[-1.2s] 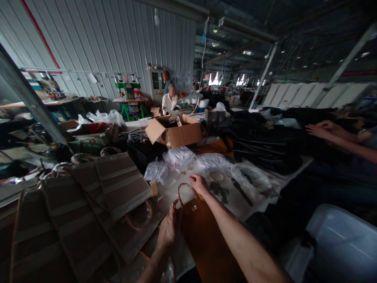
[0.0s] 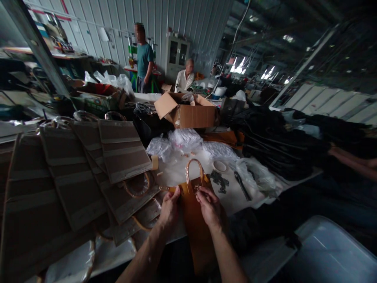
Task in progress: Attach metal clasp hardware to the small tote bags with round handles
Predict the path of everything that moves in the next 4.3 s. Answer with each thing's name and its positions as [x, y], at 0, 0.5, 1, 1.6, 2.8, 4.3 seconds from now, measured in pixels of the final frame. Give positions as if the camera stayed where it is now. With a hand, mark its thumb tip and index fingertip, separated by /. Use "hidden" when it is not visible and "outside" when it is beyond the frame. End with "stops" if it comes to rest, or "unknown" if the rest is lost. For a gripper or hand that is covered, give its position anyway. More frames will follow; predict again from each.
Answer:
small tan tote bag panel with round handle: [200, 224] [198, 226] [195, 226] [197, 223] [195, 211] [195, 227]
small gold metal clasp: [196, 189] [193, 191] [187, 192] [186, 191] [205, 177] [198, 195]
left hand: [182, 188]/[183, 195] [180, 189]/[182, 196] [178, 189]/[181, 195] [178, 190]/[182, 196] [173, 191]/[176, 192] [170, 193]/[169, 185]
right hand: [199, 194]/[199, 190] [193, 194]/[193, 189] [188, 194]/[187, 190] [186, 194]/[186, 190] [208, 180]/[202, 176] [201, 194]/[200, 191]

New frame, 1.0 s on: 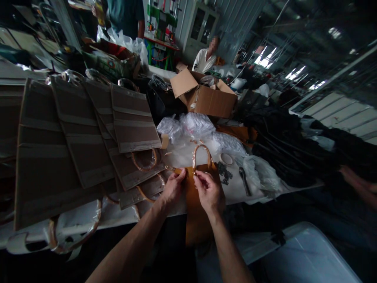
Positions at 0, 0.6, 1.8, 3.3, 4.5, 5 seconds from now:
small tan tote bag panel with round handle: [200, 206] [202, 204] [201, 192] [199, 207] stops
small gold metal clasp: [195, 174] [194, 173] [215, 164] [204, 180] [202, 188] [205, 186]
left hand: [187, 170]/[187, 176] [186, 171]/[188, 178] [182, 170]/[183, 172] [178, 172]/[177, 164] [199, 196]/[203, 187] [203, 190]/[209, 181]
right hand: [196, 176]/[195, 172] [194, 176]/[193, 173] [219, 167]/[213, 162] [209, 178]/[207, 177] [202, 188]/[199, 188] [207, 187]/[203, 187]

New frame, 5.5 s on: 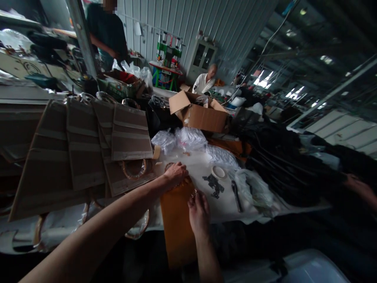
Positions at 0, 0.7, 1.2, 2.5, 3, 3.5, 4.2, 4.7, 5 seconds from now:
small tan tote bag panel with round handle: [180, 224] [183, 228] [185, 227] [184, 232] [185, 217] [183, 214] [182, 214] [180, 213] [178, 213]
small gold metal clasp: hidden hidden hidden [192, 191] [196, 185] [195, 184] [191, 185] [189, 185] [188, 184]
left hand: [185, 177]/[183, 179] [199, 182]/[194, 180] [186, 181]/[186, 176] [180, 198]/[181, 195] [187, 195]/[184, 190] [187, 197]/[181, 195] [184, 198]/[178, 194] stops

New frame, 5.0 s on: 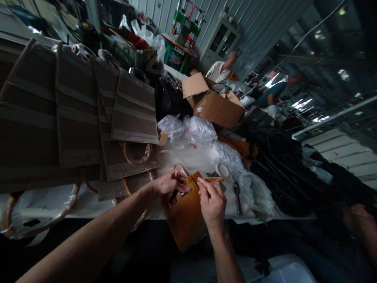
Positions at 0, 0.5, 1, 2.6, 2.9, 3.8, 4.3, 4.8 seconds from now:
small tan tote bag panel with round handle: [187, 212] [187, 210] [189, 218] [212, 265] [198, 240] [190, 223] [185, 227] [189, 222]
left hand: [194, 195]/[185, 188] [194, 192]/[182, 186] [199, 196]/[186, 191] [202, 192]/[208, 197] [190, 210]/[188, 198] [171, 195]/[174, 191] [173, 192]/[172, 192] [168, 195]/[173, 192]
right hand: [201, 183]/[198, 178] [199, 182]/[195, 177] [202, 199]/[205, 182] unknown

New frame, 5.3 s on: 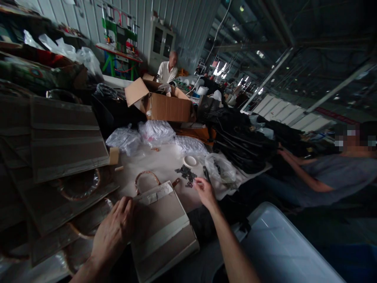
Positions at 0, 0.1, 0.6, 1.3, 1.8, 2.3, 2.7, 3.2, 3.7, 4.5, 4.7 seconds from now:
small dark metal backing plate: hidden hidden [194, 179] [194, 181] [158, 188] [135, 206] [133, 208] [133, 208] [134, 208] hidden hidden
left hand: [135, 210]/[136, 209] [134, 210]/[136, 210] [137, 214]/[139, 203] [133, 220]/[131, 205] [133, 223]/[131, 214] [129, 230]/[131, 218] stops
right hand: [195, 182]/[195, 179] [196, 180]/[195, 179] [194, 179]/[195, 180] [194, 180]/[195, 181] [157, 191]/[158, 187] [134, 208]/[135, 207] [132, 209]/[134, 208] [131, 209]/[134, 208] [133, 208]/[133, 207] [166, 198]/[168, 190] [174, 203]/[176, 196]

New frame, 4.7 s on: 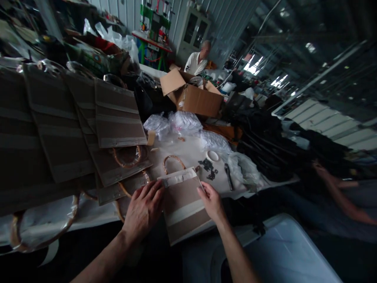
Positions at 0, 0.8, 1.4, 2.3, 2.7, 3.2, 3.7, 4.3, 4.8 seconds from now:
small tan tote bag panel with round handle: [186, 205] [185, 215] [190, 209] stops
small dark metal backing plate: hidden hidden hidden [209, 172] [208, 172] [194, 174] [192, 174] [192, 175] [195, 176]
left hand: [162, 198]/[165, 189] [194, 181]/[193, 180] [194, 181]/[193, 183] [192, 185]/[193, 181] [191, 195]/[194, 184] [191, 197]/[193, 184] [191, 198]/[193, 184] [191, 198]/[193, 184] [193, 189]/[194, 183]
right hand: [199, 188]/[199, 183] [199, 197]/[198, 186] [216, 184]/[213, 180] [211, 179]/[208, 179] [208, 173]/[207, 173] [195, 176]/[194, 176] [192, 175]/[192, 176] [192, 175]/[192, 176] [196, 180]/[194, 175]

